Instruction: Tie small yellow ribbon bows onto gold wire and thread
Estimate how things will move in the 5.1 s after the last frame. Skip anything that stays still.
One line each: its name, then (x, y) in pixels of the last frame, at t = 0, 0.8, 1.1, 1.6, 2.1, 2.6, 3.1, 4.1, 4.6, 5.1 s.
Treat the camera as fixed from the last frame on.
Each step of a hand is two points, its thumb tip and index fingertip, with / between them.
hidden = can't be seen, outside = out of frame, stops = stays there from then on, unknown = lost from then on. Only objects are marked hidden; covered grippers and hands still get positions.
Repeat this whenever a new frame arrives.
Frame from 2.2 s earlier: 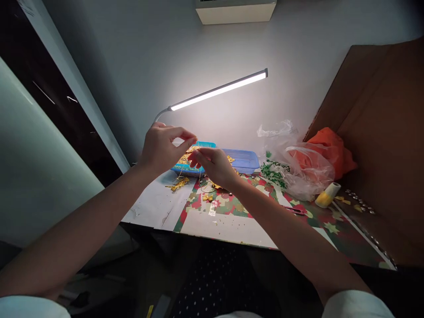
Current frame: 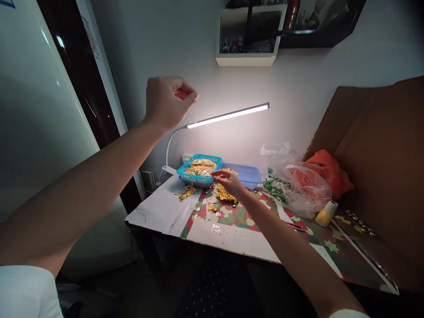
thin gold thread with needle: (195, 146) (195, 150) (193, 151) (191, 152) (183, 137) (177, 137) (180, 139) (228, 209) (208, 214) (203, 207)
left hand: (197, 94)/(197, 97) (196, 107)/(197, 111) (197, 113)/(196, 115) (197, 114)/(194, 117) (186, 81)/(181, 86) (176, 65)/(173, 69) (184, 79)/(180, 80) (191, 208)/(189, 211) unknown
right hand: (210, 178)/(208, 177) (194, 138)/(193, 138) (188, 139)/(188, 140) (190, 160)/(187, 165) (199, 200)/(198, 203) (201, 215)/(204, 215) (174, 172)/(183, 153) (271, 207)/(285, 218) (260, 225)/(268, 231) (252, 216)/(258, 225)

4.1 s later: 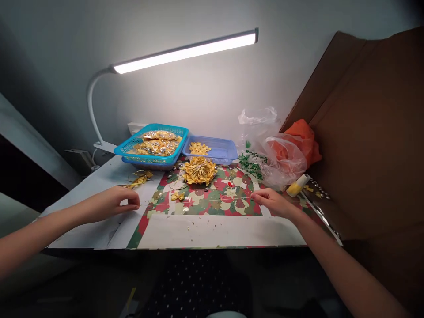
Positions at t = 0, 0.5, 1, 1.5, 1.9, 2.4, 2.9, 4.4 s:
thin gold thread with needle: (197, 201) (171, 209) (160, 204) (184, 197) (186, 194) (186, 196) (183, 198) (182, 198)
right hand: (251, 194)/(264, 203) (236, 210)/(245, 216) (227, 203)/(234, 212) (233, 191)/(231, 198) (236, 187)/(233, 190) (229, 187)/(219, 200) (229, 187)/(220, 201) (233, 196)/(232, 202)

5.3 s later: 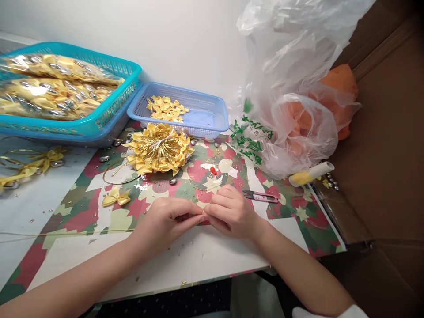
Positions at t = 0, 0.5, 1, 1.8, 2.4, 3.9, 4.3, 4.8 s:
left hand: (202, 214)/(205, 220) (203, 212)/(205, 221) (203, 209)/(202, 203) (203, 209)/(202, 216) (205, 203)/(199, 212) (192, 191)/(198, 192) (190, 197)/(201, 193) (184, 198)/(194, 192)
right hand: (206, 213)/(207, 218) (202, 214)/(204, 213) (200, 213)/(207, 215) (203, 207)/(209, 213) (200, 209)/(208, 207) (219, 195)/(218, 194) (196, 210)/(198, 213) (202, 206)/(203, 203)

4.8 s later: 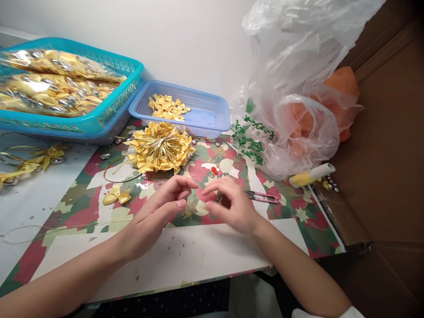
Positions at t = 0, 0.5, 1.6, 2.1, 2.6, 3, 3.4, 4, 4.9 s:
thin gold thread with needle: (106, 224) (112, 224) (94, 227) (106, 216) (109, 215) (116, 213) (121, 213) (122, 218) (117, 220)
left hand: (186, 197)/(196, 191) (186, 191)/(182, 194) (189, 202)/(171, 222) (189, 194)/(199, 169) (200, 201)/(186, 220) (198, 204)/(182, 223) (199, 203)/(186, 223) (205, 202)/(203, 219) (200, 197)/(198, 215)
right hand: (203, 206)/(204, 202) (242, 177)/(242, 189) (231, 180)/(235, 196) (232, 188)/(230, 201) (239, 183)/(229, 184) (216, 202)/(212, 193) (214, 201)/(214, 212) (211, 206)/(212, 213) (199, 208)/(206, 211)

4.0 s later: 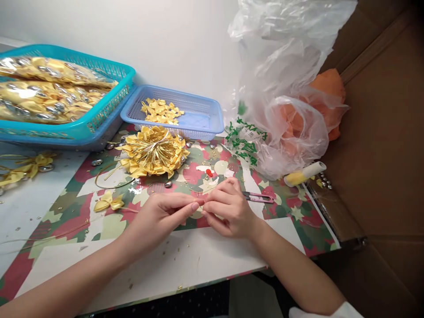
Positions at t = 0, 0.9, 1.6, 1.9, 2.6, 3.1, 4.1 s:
left hand: (199, 205)/(198, 222) (194, 200)/(192, 218) (191, 201)/(179, 224) (189, 200)/(178, 223) (193, 203)/(182, 213) (194, 200)/(183, 213) (196, 198)/(185, 219)
right hand: (206, 208)/(206, 215) (193, 211)/(200, 214) (197, 206)/(201, 211) (196, 204)/(202, 211) (197, 202)/(201, 209) (193, 207)/(194, 214) (189, 208)/(194, 217)

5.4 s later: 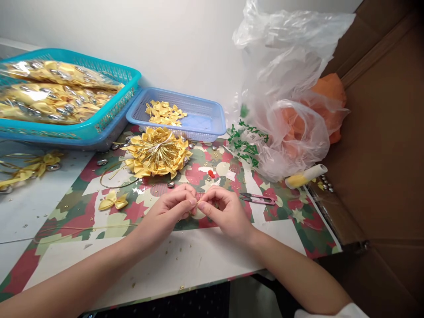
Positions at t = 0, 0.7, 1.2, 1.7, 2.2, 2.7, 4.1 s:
left hand: (197, 198)/(189, 218) (195, 201)/(188, 214) (190, 198)/(183, 211) (193, 201)/(185, 213) (198, 206)/(199, 214) (193, 207)/(191, 219) (188, 202)/(174, 220)
right hand: (196, 204)/(200, 208) (208, 205)/(212, 210) (207, 209)/(213, 210) (210, 205)/(211, 208) (204, 209)/(207, 210) (204, 212)/(210, 214) (201, 208)/(205, 204)

